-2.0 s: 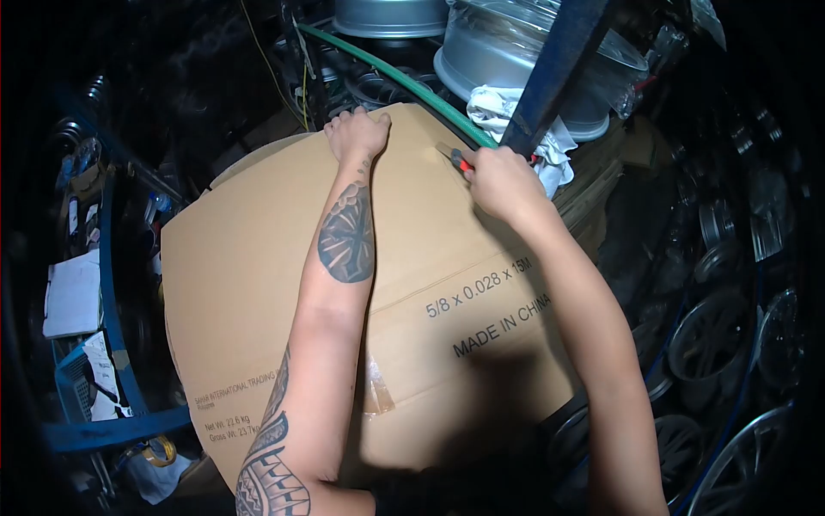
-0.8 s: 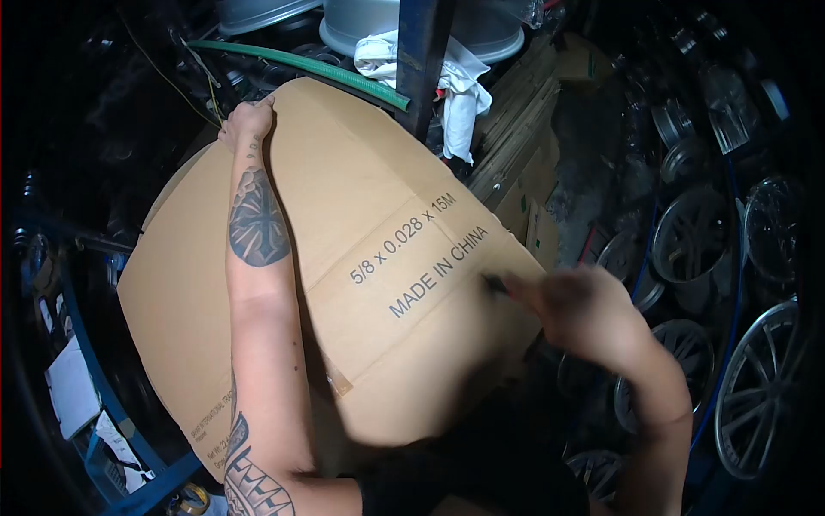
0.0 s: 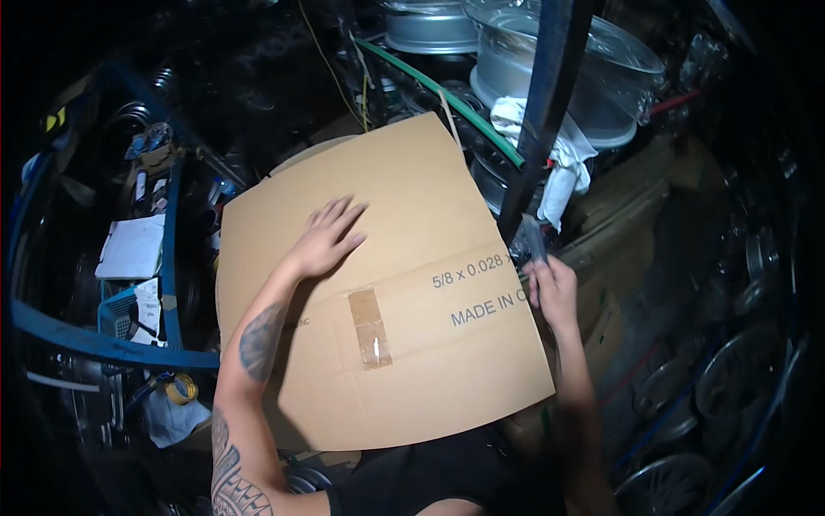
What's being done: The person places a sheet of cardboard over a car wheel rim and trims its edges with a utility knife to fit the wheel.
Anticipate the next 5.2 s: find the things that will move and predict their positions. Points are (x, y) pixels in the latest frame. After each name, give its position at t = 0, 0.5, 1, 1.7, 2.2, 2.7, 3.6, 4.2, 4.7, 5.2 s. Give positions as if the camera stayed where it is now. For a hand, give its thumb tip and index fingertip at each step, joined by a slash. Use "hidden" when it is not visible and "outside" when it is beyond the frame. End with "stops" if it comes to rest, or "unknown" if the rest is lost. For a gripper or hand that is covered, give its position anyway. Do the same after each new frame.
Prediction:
brown cardboard sheet: (374, 284) (363, 283) (357, 290) (327, 287) (323, 283) (326, 274) (349, 274) (347, 249) (348, 256) (358, 251)
red and black utility knife: (536, 248) (481, 170) (490, 190) (488, 179) (475, 181) (476, 188) (480, 192) (459, 143) (404, 112) (565, 260)
left hand: (361, 237)/(360, 205) (234, 335)/(215, 335) (229, 347)/(216, 341) (222, 314)/(210, 309) (222, 290)/(212, 286) (222, 302)/(214, 297) (237, 222)/(249, 222) (319, 144)/(311, 149) (315, 144)/(311, 145) (294, 120)/(287, 128)
right hand: (536, 259)/(527, 274) (480, 172)/(470, 179) (483, 198)/(477, 203) (477, 198)/(484, 197) (466, 194)/(479, 192) (469, 199)/(482, 205) (470, 202)/(482, 200) (457, 153)/(457, 141) (412, 121)/(413, 115) (550, 246)/(547, 245)

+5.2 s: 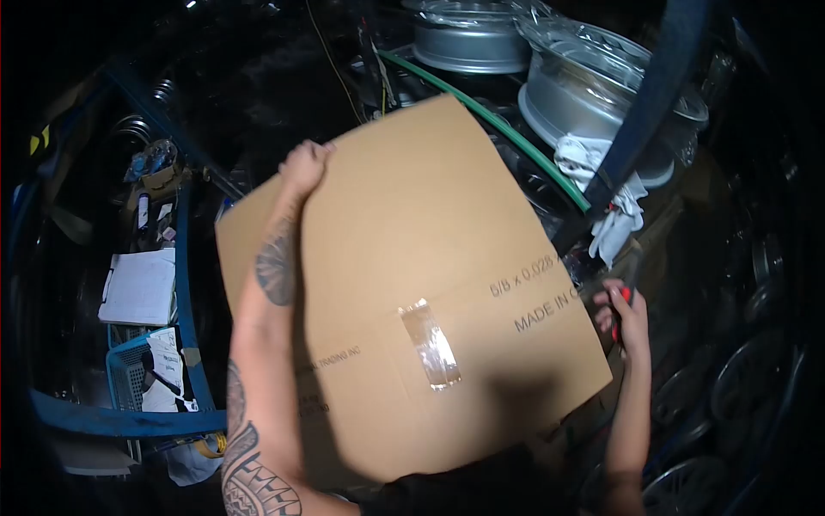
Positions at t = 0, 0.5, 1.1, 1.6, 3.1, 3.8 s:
brown cardboard sheet: (406, 290) (401, 267) (397, 326) (393, 328) (400, 299) (396, 298)
red and black utility knife: (624, 299) (636, 289) (521, 189) (513, 201) (491, 176) (432, 154)
left hand: (329, 144)/(318, 152) (204, 118)/(200, 139) (257, 343)/(241, 333) (261, 344)/(248, 356) (360, 173)/(354, 175) (419, 179)/(400, 156)
right hand: (612, 287)/(605, 284) (593, 283)/(582, 259) (518, 199)/(530, 192) (513, 215)/(532, 216) (500, 193)/(507, 180) (440, 152)/(439, 163)

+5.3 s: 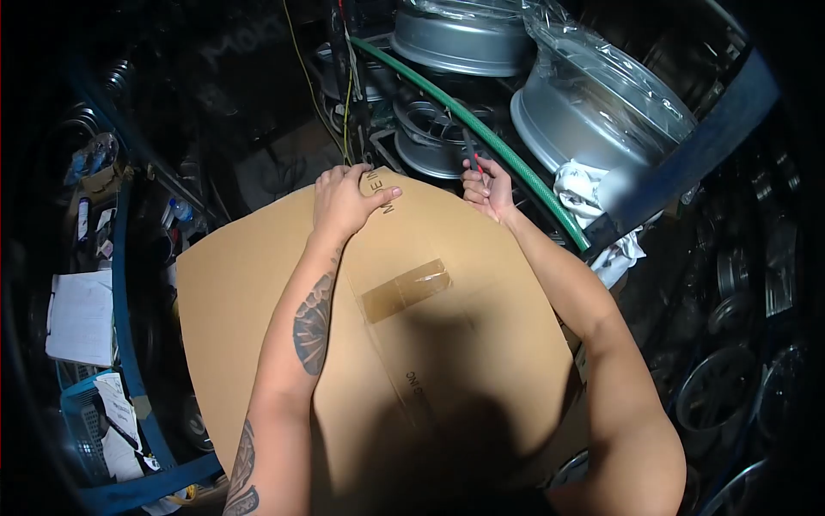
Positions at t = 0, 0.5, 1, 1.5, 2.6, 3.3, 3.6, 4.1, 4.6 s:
red and black utility knife: (474, 160) (476, 172) (441, 160) (392, 157) (550, 238) (498, 225) (480, 174) (436, 150) (531, 188)
left hand: (395, 191)/(364, 167) (397, 193)/(367, 172) (396, 197)/(368, 163) (387, 198)/(327, 148) (385, 188)/(376, 172) (409, 171)/(394, 154) (405, 173)/(393, 154) (391, 158)/(392, 154) (386, 158)/(390, 146)
right hand: (479, 154)/(467, 161) (482, 166)/(473, 177) (450, 168)/(452, 172) (403, 155)/(397, 144) (571, 245)/(562, 235) (497, 209)/(494, 217) (473, 167)/(476, 151) (440, 157)/(441, 138) (529, 187)/(531, 165)

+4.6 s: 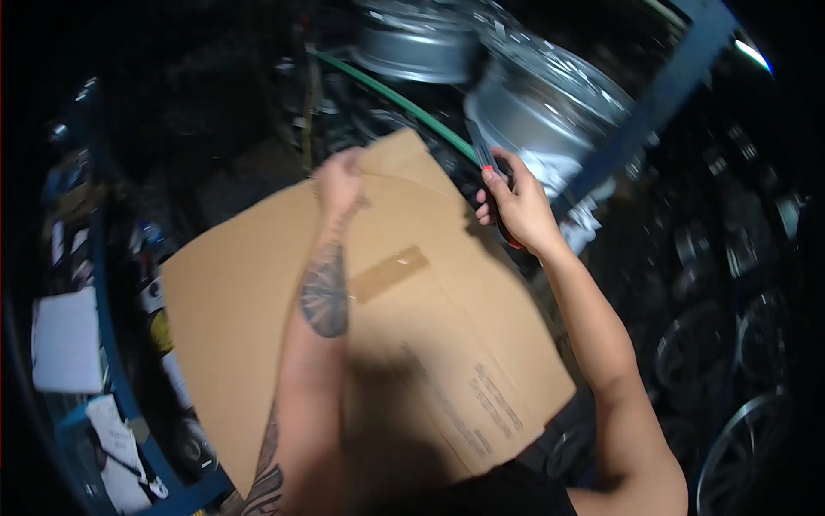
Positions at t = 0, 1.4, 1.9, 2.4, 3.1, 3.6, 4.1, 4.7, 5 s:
brown cardboard sheet: (361, 322) (352, 343) (341, 342) (340, 344) (343, 357) (310, 372) (289, 409) (293, 383) (298, 373)
red and black utility knife: (490, 174) (424, 164) (414, 155) (395, 177) (392, 173) (263, 268) (158, 310) (203, 236) (251, 174)
left hand: (355, 161)/(359, 150) (370, 168)/(354, 171) (369, 174)/(350, 168) (216, 289)/(181, 292) (214, 332)/(191, 349) (197, 357)/(171, 335) (195, 359)/(162, 332) (196, 357)/(183, 333) (195, 356)/(193, 338)
right hand: (489, 172)/(488, 155) (418, 174)/(434, 180) (407, 162)/(415, 164) (396, 183)/(407, 177) (395, 183)/(406, 173) (268, 283)/(268, 261) (169, 315)/(163, 330) (208, 227)/(200, 235) (254, 175)/(244, 175)

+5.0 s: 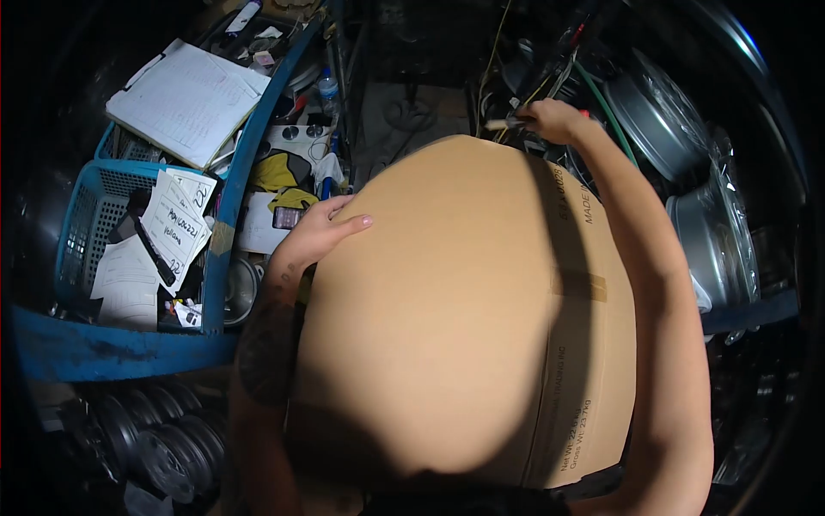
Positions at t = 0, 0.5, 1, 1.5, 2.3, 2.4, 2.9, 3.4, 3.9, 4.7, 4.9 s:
brown cardboard sheet: (464, 310) (471, 307) (472, 305) (473, 318) (468, 319) (469, 321) (467, 318) (473, 338) (498, 354) (538, 405) (528, 423)
red and black utility knife: (522, 121) (501, 153) (430, 118) (402, 129) (401, 139) (402, 138) (413, 128) (417, 299) (572, 450) (631, 444) (609, 458)
left hand: (372, 221)/(367, 202) (387, 172)/(374, 182) (373, 176)/(355, 161) (369, 172)/(354, 170) (364, 181)/(353, 171) (358, 171)/(343, 160) (397, 188)/(363, 179) (380, 210)/(344, 206) (357, 297)/(310, 271) (324, 337)/(313, 326) (327, 383)/(322, 359)
right hand: (526, 125)/(513, 116) (497, 128)/(498, 144) (426, 120)/(436, 127) (404, 139)/(416, 137) (399, 140)/(412, 139) (401, 133)/(413, 135) (415, 128)/(429, 136) (419, 263)/(397, 271) (577, 443)/(566, 438) (635, 445)/(632, 434) (592, 471)/(603, 458)

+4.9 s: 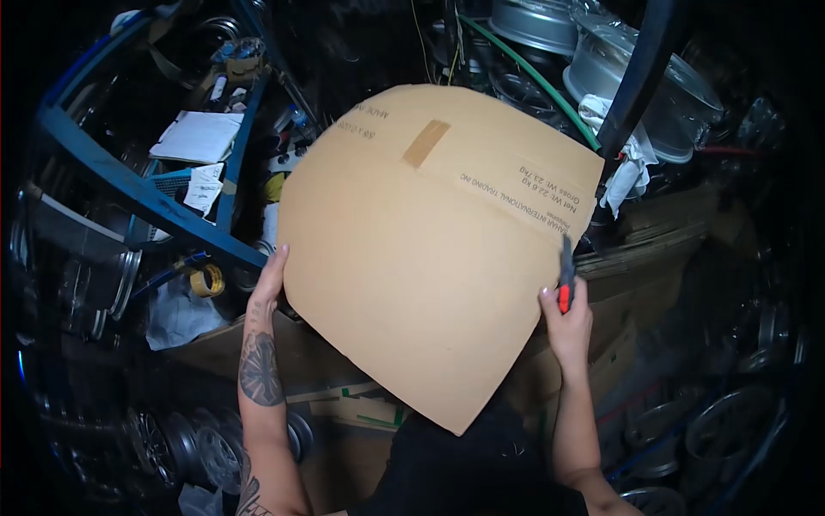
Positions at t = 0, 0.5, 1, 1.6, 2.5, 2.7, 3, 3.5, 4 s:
brown cardboard sheet: (432, 239) (415, 197) (384, 212) (410, 202) (416, 197) (417, 195) (412, 196) (391, 199) (403, 212)
red and black utility knife: (566, 273) (586, 90) (487, 274) (594, 218) (590, 192) (589, 189) (590, 199) (577, 207) (580, 220)
left hand: (284, 243)/(291, 247) (390, 385)/(389, 361) (319, 306)/(314, 289) (307, 279)/(276, 262) (334, 295)/(346, 286) (336, 299)/(349, 291) (332, 289)/(345, 282) (307, 287)/(319, 281) (248, 291)/(247, 283)
right hand: (547, 290)/(563, 279) (589, 110)/(592, 92) (477, 288)/(501, 262) (576, 230)/(580, 212) (573, 194)/(573, 183) (572, 192)/(582, 176) (572, 197)/(577, 185) (557, 206)/(564, 193) (559, 211)/(563, 201)

